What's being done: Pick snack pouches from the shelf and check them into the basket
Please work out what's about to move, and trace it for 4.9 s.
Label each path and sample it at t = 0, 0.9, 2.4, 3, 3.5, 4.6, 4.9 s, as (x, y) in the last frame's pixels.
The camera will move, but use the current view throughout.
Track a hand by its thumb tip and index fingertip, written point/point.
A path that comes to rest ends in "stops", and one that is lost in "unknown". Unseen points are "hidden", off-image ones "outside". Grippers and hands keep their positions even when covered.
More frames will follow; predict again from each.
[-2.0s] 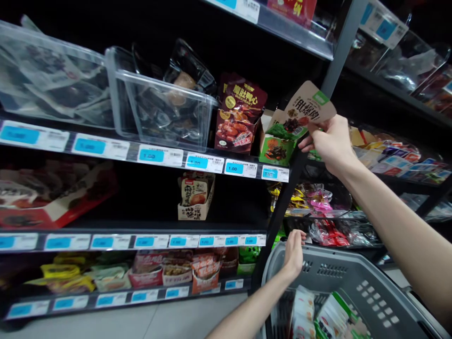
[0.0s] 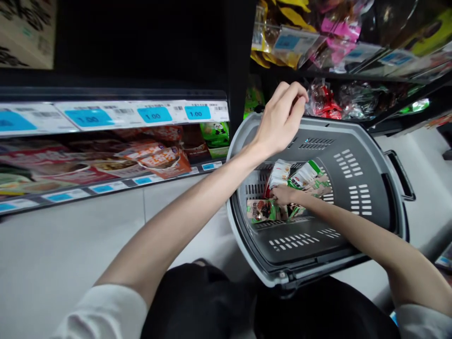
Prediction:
beige and green snack pouch: (285, 203) (300, 136) (306, 125) (304, 124) (303, 124) (305, 124) (309, 124)
left hand: (305, 96)/(310, 106) (292, 93)/(292, 93) (293, 120)/(293, 123) (293, 117)/(293, 121) (291, 117)/(291, 120) (292, 118)/(290, 114) (305, 135)/(311, 121)
right hand: (279, 203)/(275, 200) (302, 150)/(297, 147) (314, 130)/(310, 122) (312, 129)/(307, 121) (310, 129)/(306, 122) (311, 129)/(308, 122) (314, 127)/(311, 121)

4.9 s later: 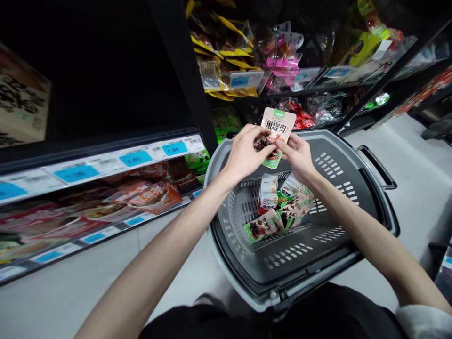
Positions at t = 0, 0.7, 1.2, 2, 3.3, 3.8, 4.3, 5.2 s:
left hand: (273, 147)/(274, 135) (268, 124)/(271, 131) (266, 124)/(270, 130) (268, 125)/(271, 136) (275, 126)/(274, 137) stops
right hand: (277, 139)/(277, 135) (282, 132)/(283, 133) (282, 132)/(283, 138) (280, 136)/(276, 145) (283, 136)/(277, 133) stops

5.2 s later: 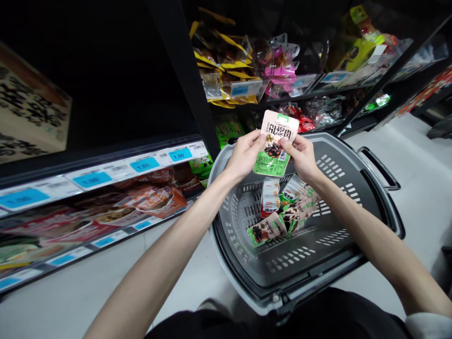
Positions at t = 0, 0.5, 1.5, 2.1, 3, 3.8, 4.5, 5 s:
left hand: (272, 132)/(271, 143) (272, 132)/(271, 143) (272, 132)/(269, 144) (272, 132)/(268, 146) (273, 133)/(270, 145) (272, 133)/(271, 144) (270, 138)/(275, 143) (273, 145)/(274, 136)

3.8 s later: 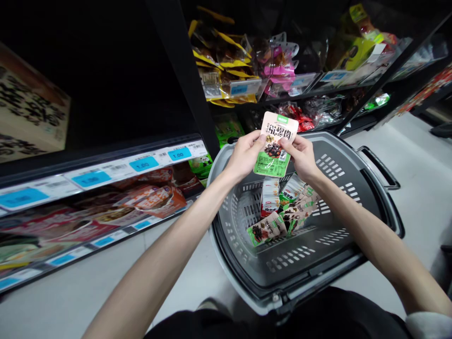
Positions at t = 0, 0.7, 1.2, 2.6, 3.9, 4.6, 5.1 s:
beige and green snack pouch: (275, 145) (278, 144) (280, 143) (270, 147) outside hidden hidden
left hand: (272, 132)/(270, 143) (270, 137)/(274, 142) (273, 144)/(273, 135) (271, 141)/(275, 148) (267, 153)/(266, 141) (268, 162)/(263, 161) (268, 166)/(263, 162)
right hand: (281, 140)/(277, 139) (284, 139)/(281, 140) (285, 138)/(284, 141) (283, 140)/(283, 144) outside unknown

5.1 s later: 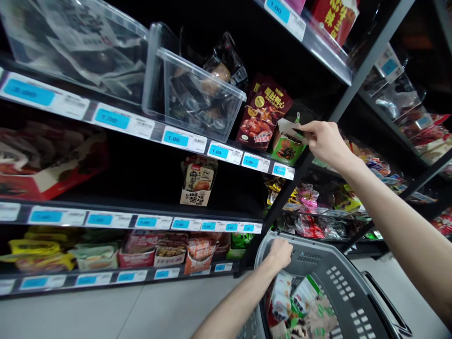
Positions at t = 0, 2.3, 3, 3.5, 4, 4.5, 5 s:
beige and green snack pouch: hidden hidden (284, 271) (299, 259) (304, 250) stops
left hand: (291, 259)/(287, 253) (286, 255)/(284, 254) (288, 257)/(284, 253) (283, 258)/(286, 251) (292, 244)/(294, 241) (294, 241)/(293, 238) (292, 239)/(293, 238)

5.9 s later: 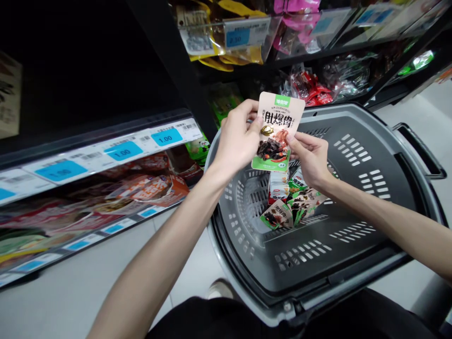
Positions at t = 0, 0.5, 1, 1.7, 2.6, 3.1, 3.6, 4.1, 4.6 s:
left hand: (266, 117)/(270, 114) (265, 119)/(271, 113) (268, 121)/(274, 116) (270, 123)/(272, 119) (272, 122)/(273, 120) (271, 123)/(273, 121) (271, 124)/(273, 123) (270, 132)/(272, 120) (270, 132)/(269, 120)
right hand: (287, 135)/(283, 134) (288, 135)/(283, 135) (290, 133)/(288, 140) (287, 136)/(289, 146) (287, 134)/(291, 146) (287, 135)/(288, 145) (287, 135)/(289, 145) (292, 133)/(289, 137) (291, 134)/(285, 132)

